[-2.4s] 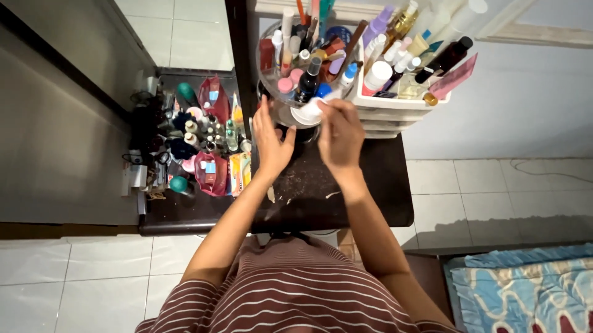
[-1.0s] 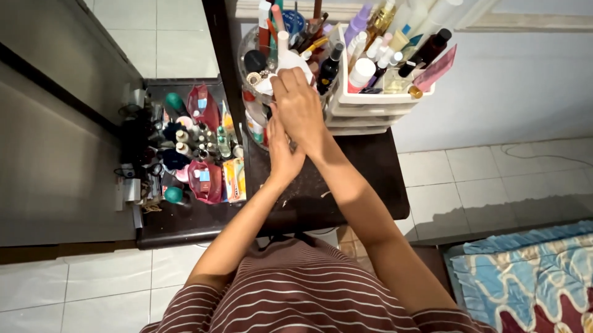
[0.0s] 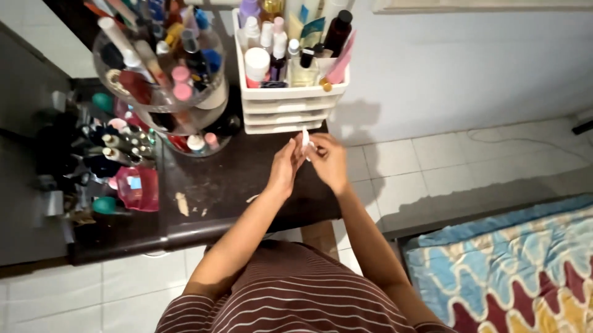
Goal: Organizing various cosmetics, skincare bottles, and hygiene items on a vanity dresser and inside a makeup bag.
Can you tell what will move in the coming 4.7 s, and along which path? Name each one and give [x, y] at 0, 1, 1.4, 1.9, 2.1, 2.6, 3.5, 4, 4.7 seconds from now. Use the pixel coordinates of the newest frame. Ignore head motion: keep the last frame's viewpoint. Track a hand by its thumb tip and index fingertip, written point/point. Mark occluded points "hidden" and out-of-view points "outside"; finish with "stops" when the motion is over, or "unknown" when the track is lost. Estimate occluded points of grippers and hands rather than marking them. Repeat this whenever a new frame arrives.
white tissue: [306, 140] [359, 90] [344, 102] [345, 91] [348, 92] [316, 100] hidden hidden hidden
translucent plastic drawer: [290, 105] [303, 102] [313, 111] [318, 92] [326, 99] stops
left hand: [291, 141]/[302, 136] [290, 108]/[290, 107] [298, 117]/[299, 119] [299, 90]/[302, 93] [299, 95]/[300, 96] [285, 117]/[284, 114] [322, 95]/[265, 89] stops
right hand: [306, 146]/[308, 136] [359, 92]/[362, 85] [353, 98]/[347, 97] [356, 93]/[349, 88] [356, 93]/[353, 88] [320, 94]/[319, 89] [352, 10]/[352, 3] [355, 31]/[351, 29] [362, 84]/[357, 78]

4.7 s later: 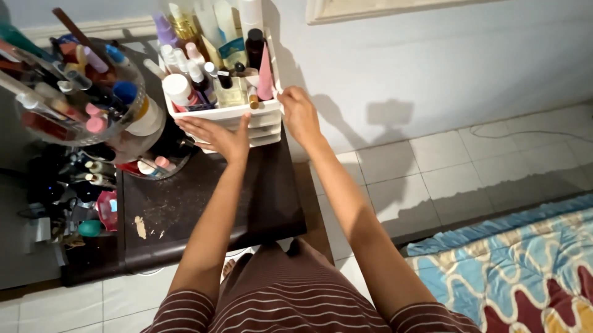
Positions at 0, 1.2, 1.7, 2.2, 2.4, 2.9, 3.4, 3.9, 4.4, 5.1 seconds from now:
white tissue: hidden hidden [297, 194] [335, 204] [322, 179] [286, 128] [247, 82] [254, 90] [261, 97] hidden
left hand: [252, 112]/[181, 118] [242, 129]/[176, 125] [229, 202]/[172, 193] [220, 233]/[169, 221] [219, 228]/[172, 215] [264, 176]/[232, 164] [269, 159]/[233, 145] [275, 157]/[235, 140] [267, 153]/[224, 142] [261, 151]/[224, 142]
right hand: [285, 102]/[277, 96] [282, 131]/[278, 128] [305, 199]/[300, 193] [327, 215]/[327, 214] [324, 181]/[322, 175] [288, 127]/[284, 125] [250, 82]/[250, 74] [252, 112]/[244, 106] [270, 95]/[264, 94] [250, 98]/[247, 94]

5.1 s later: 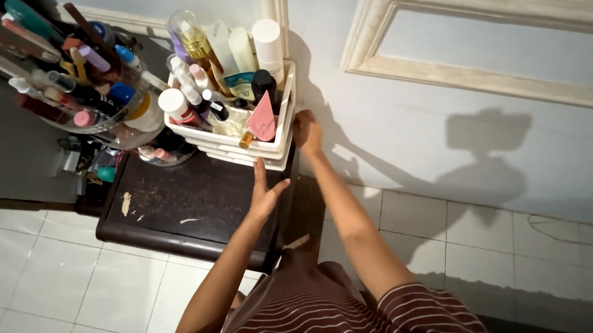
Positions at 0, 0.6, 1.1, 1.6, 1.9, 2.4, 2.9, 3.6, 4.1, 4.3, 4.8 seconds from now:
white tissue: hidden hidden [298, 130] hidden hidden hidden [300, 184] [284, 219] [273, 243] [249, 244] [172, 249]
white drawer organizer with skincare bottles: [233, 116] [233, 116] [233, 116] [233, 116] [233, 116] [241, 125] [246, 138] [246, 151] [231, 194] [225, 211] [240, 216]
left hand: [288, 180]/[258, 156] [284, 179]/[255, 157] [284, 188]/[254, 164] [283, 189]/[255, 165] [266, 193]/[248, 171] [228, 179]/[205, 164] [222, 186]/[202, 162] [208, 201]/[194, 170] [189, 247]/[179, 212] [184, 262]/[173, 228] [181, 268]/[183, 233]
right hand: [299, 121]/[297, 117] [291, 150]/[285, 146] [297, 132]/[295, 131] [286, 163]/[285, 156] [292, 170]/[289, 161] [298, 120]/[296, 116] [297, 179]/[298, 178] [290, 196]/[291, 191] [277, 239]/[278, 232] [270, 254]/[269, 243] [284, 260]/[289, 254]

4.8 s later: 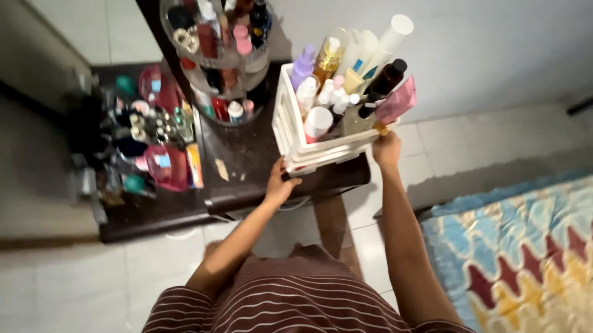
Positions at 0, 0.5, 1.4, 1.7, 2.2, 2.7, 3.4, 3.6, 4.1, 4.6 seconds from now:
white tissue: [330, 125] [280, 124] [281, 109] [281, 105] [272, 133] [265, 98] [269, 104] [270, 105] [273, 109] [269, 116]
white drawer organizer with skincare bottles: [334, 116] [303, 99] stops
left hand: [300, 179]/[284, 155] [256, 123]/[256, 83] [263, 101]/[274, 62] [256, 99]/[280, 72] [247, 114]/[272, 82] [240, 152]/[247, 119] [256, 158]/[267, 130] [258, 159]/[269, 132] [238, 158]/[242, 128] [255, 160]/[260, 132]
right hand: [381, 136]/[382, 133] [293, 135]/[290, 122] [276, 98]/[280, 91] [283, 120]/[287, 108] [271, 139]/[276, 140] [266, 104]/[272, 100] [281, 121]/[286, 123] [280, 128]/[284, 129] [272, 117]/[280, 115] [286, 137]/[290, 138]

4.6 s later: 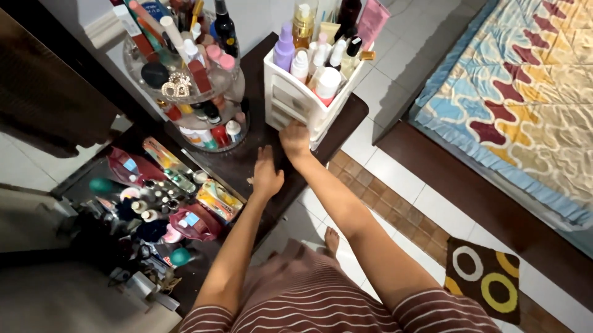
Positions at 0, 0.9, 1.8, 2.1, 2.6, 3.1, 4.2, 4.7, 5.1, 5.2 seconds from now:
white tissue: [262, 127] [263, 142] [300, 166] [313, 175] [315, 173] [308, 179] [320, 110] [345, 58] [337, 83] [333, 85]
white drawer organizer with skincare bottles: [314, 81] [314, 81] [314, 81] [314, 81] [314, 81] [314, 81] [294, 70] [284, 69] stops
left hand: [280, 170]/[268, 144] [264, 194]/[248, 169] [275, 186]/[262, 159] [292, 172]/[292, 160] [307, 161]/[313, 164] [299, 176]/[298, 173] [302, 132]/[288, 129] [296, 130]/[283, 131] stops
right hand: [287, 134]/[290, 132] [268, 147]/[271, 143] [287, 164]/[289, 165] [316, 175]/[313, 177] [322, 174]/[319, 169] [300, 184]/[305, 173] [315, 107]/[313, 103] [345, 58]/[345, 53] [330, 80]/[331, 77] [328, 82]/[329, 80]

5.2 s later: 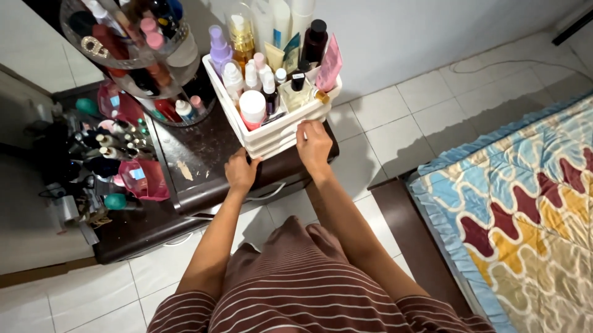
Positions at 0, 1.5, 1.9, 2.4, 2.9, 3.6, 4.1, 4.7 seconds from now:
white tissue: [303, 132] [313, 113] [291, 114] [337, 83] [342, 73] [341, 84] [340, 91] [333, 83]
white drawer organizer with skincare bottles: [272, 96] [272, 96] [272, 96] [272, 96] [272, 96] [272, 96] [269, 84] [279, 82]
left hand: [261, 158]/[248, 151] [259, 158]/[246, 149] [259, 157]/[246, 149] [258, 156]/[246, 149] [257, 151]/[242, 141] [257, 149]/[244, 141] [266, 124]/[225, 104] [277, 116]/[230, 98]
right hand: [300, 126]/[301, 125] [320, 119]/[321, 119] [292, 121]/[285, 110] [346, 90]/[346, 80] [338, 73]/[336, 63] [312, 4]/[316, 8] [349, 93]/[347, 85] [338, 86]/[335, 81]

